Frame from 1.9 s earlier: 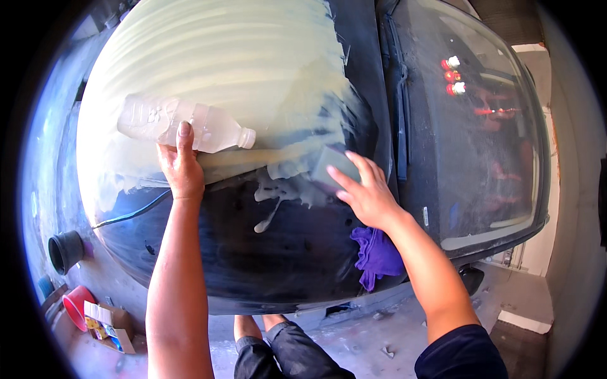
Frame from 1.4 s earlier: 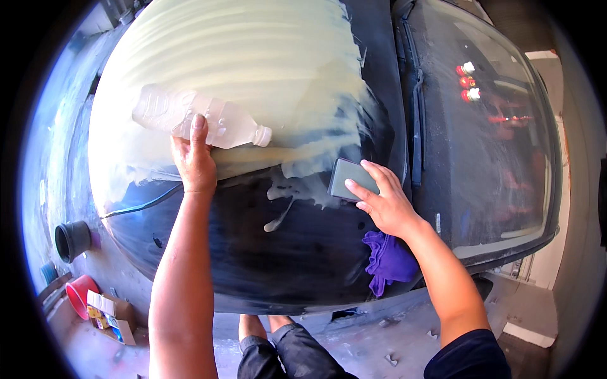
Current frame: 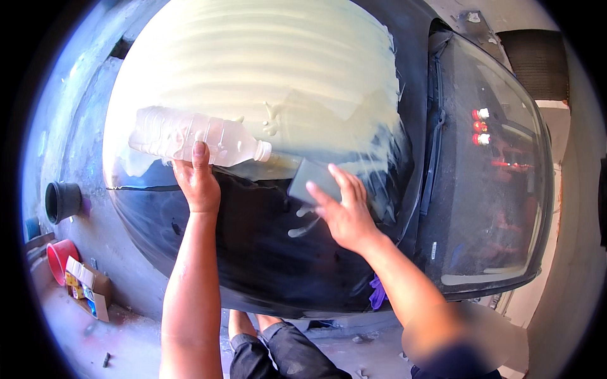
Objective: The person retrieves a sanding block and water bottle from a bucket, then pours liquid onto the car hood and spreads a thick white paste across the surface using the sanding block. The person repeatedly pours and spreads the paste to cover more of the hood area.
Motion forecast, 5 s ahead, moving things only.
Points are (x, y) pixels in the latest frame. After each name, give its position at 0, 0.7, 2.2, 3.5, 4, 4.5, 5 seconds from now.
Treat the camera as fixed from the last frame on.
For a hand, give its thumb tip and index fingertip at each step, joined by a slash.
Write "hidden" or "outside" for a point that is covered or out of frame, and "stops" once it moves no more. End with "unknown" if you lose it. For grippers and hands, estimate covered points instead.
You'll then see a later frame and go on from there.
gray and purple sanding block: (314, 184) (330, 98) (317, 177) (350, 123) (338, 154) (327, 166) (352, 169)
left hand: (194, 145)/(188, 128) (205, 136)/(196, 121) (192, 143)/(184, 128) (193, 139)/(186, 127) (188, 140)/(182, 129) (185, 143)/(181, 131) (178, 144)/(175, 131)
right hand: (321, 208)/(307, 188) (332, 118)/(329, 94) (324, 201)/(310, 180) (345, 145)/(346, 122) (330, 177)/(333, 152) (321, 191)/(322, 166) (345, 193)/(348, 169)

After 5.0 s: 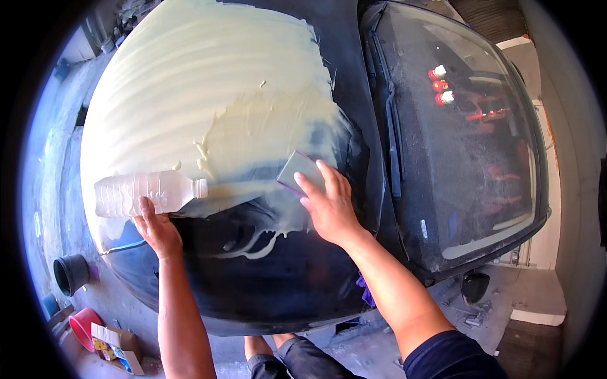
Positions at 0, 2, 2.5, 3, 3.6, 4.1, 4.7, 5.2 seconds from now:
clear plastic water bottle: (148, 193) (196, 91) (199, 91) (200, 91) (194, 91) (201, 90) stops
gray and purple sanding block: (303, 175) (317, 104) (312, 59) (315, 57) (312, 92) (312, 78) (310, 96) (309, 64)
left hand: (140, 201)/(138, 189) (204, 85)/(202, 84) (207, 86)/(204, 84) (208, 87)/(204, 85) (205, 85)/(199, 81) (209, 82)/(200, 79) (211, 80)/(205, 76) (216, 81)/(203, 78)
right hand: (305, 201)/(297, 177) (322, 118)/(314, 98) (318, 77)/(312, 61) (323, 76)/(316, 59) (323, 110)/(313, 88) (318, 98)/(308, 77) (318, 115)/(310, 91) (313, 85)/(308, 65)

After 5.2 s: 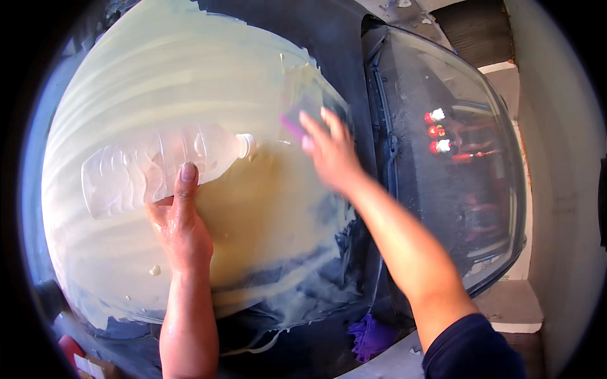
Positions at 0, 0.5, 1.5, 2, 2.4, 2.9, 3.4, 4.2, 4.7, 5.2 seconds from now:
clear plastic water bottle: (165, 171) (169, 170) (169, 172) (164, 173) (160, 175) (159, 176) (157, 178) (159, 173) (152, 176) (144, 180)
gray and purple sanding block: (304, 117) (315, 73) (331, 73) (336, 69) (329, 100) (323, 110) (303, 142) (298, 77) (290, 66) (272, 113)
left hand: (185, 166)/(166, 145) (184, 165)/(166, 146) (186, 170)/(170, 150) (183, 168)/(168, 149) (178, 170)/(163, 151) (176, 170)/(160, 152) (176, 172)/(157, 153) (179, 165)/(163, 147) (182, 165)/(165, 147) (175, 166)/(160, 151)
right hand: (307, 146)/(303, 119) (310, 89)/(312, 71) (324, 90)/(329, 73) (329, 84)/(338, 69) (325, 118)/(331, 96) (315, 125)/(323, 100) (301, 154)/(303, 128) (288, 102)/(294, 79) (280, 93)/(288, 71) (272, 134)/(277, 104)

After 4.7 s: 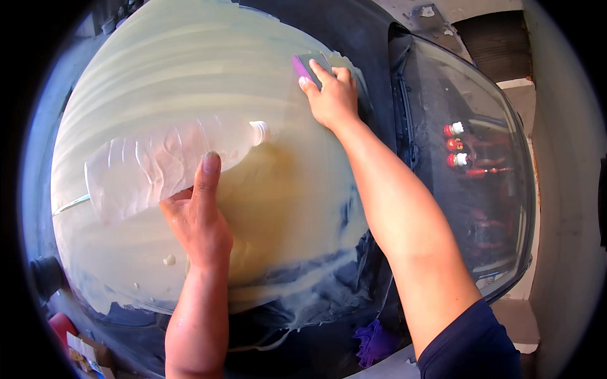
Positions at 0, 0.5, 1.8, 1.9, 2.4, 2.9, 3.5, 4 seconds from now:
clear plastic water bottle: (174, 166) (164, 169) (171, 166) (165, 168) (170, 167) (169, 167) (162, 169) (147, 182)
gray and purple sanding block: (312, 70) (293, 114) (302, 82) (289, 104) (309, 89) (303, 85) (282, 86) (267, 122)
left hand: (208, 156)/(187, 139) (200, 157)/(182, 141) (204, 152)/(188, 140) (199, 153)/(184, 142) (203, 154)/(192, 143) (200, 152)/(183, 139) (195, 157)/(171, 142) (185, 161)/(160, 148)
right hand: (300, 95)/(309, 74) (292, 135)/(298, 106) (290, 108)/(298, 84) (284, 132)/(289, 104) (297, 117)/(306, 93) (291, 107)/(300, 82) (273, 112)/(279, 84) (266, 148)/(269, 116)

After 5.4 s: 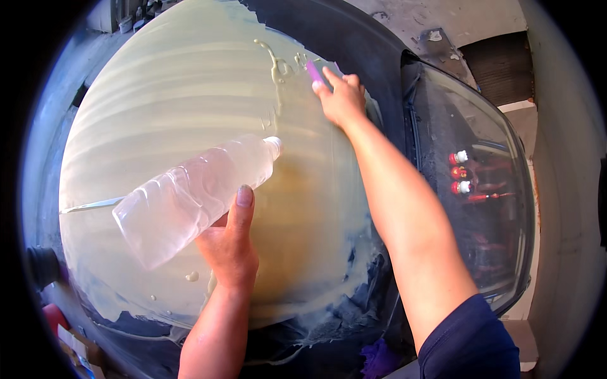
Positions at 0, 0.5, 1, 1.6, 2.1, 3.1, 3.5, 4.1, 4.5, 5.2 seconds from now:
clear plastic water bottle: (197, 196) (193, 195) (204, 202) (203, 197) (205, 197) (205, 195) (210, 195) (205, 198) (209, 195) (210, 200)
gray and purple sanding block: (323, 76) (338, 70) (349, 77) (357, 77) (356, 80) (358, 90) (362, 85) (354, 91) (354, 83) (331, 69)
left hand: (239, 192)/(204, 167) (228, 194)/(194, 171) (238, 203)/(201, 176) (235, 200)/(200, 173) (234, 202)/(198, 172) (235, 200)/(198, 170) (241, 201)/(204, 170) (239, 201)/(200, 172) (245, 200)/(205, 170) (243, 204)/(202, 175)
right hand: (312, 92)/(322, 75) (328, 81)/(337, 68) (339, 88)/(348, 75) (348, 88)/(358, 77) (348, 93)/(355, 78) (352, 105)/(357, 89) (357, 98)/(363, 85) (351, 108)/(354, 91) (352, 93)/(356, 76) (328, 84)/(327, 66)

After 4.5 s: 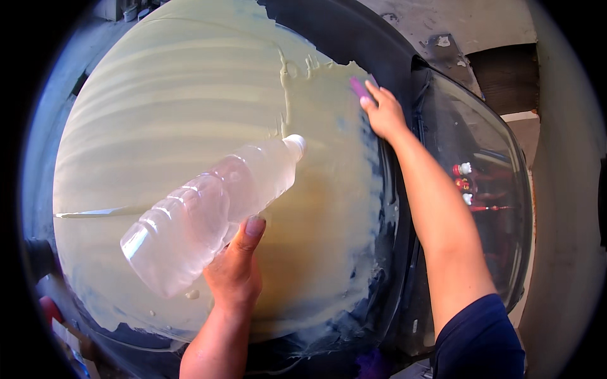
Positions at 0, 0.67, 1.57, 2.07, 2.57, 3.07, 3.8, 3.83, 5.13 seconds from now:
clear plastic water bottle: (211, 214) (213, 219) (216, 230) (213, 231) (212, 233) (206, 232) (198, 235) (198, 235) (198, 230)
gray and purple sanding block: (365, 90) (342, 74) (338, 57) (347, 63) (357, 69) (336, 61) (304, 86) (305, 92) (303, 43)
left hand: (251, 221)/(207, 184) (249, 226)/(203, 190) (262, 233)/(222, 200) (265, 234)/(223, 198) (258, 236)/(216, 201) (247, 240)/(206, 202) (241, 239)/(200, 205) (241, 239)/(201, 205) (242, 234)/(209, 200)
right hand: (363, 100)/(367, 82) (338, 89)/(339, 70) (338, 71)/(338, 54) (347, 78)/(347, 62) (356, 83)/(357, 66) (338, 74)/(338, 56) (310, 107)/(306, 85) (310, 107)/(305, 84) (306, 59)/(307, 41)

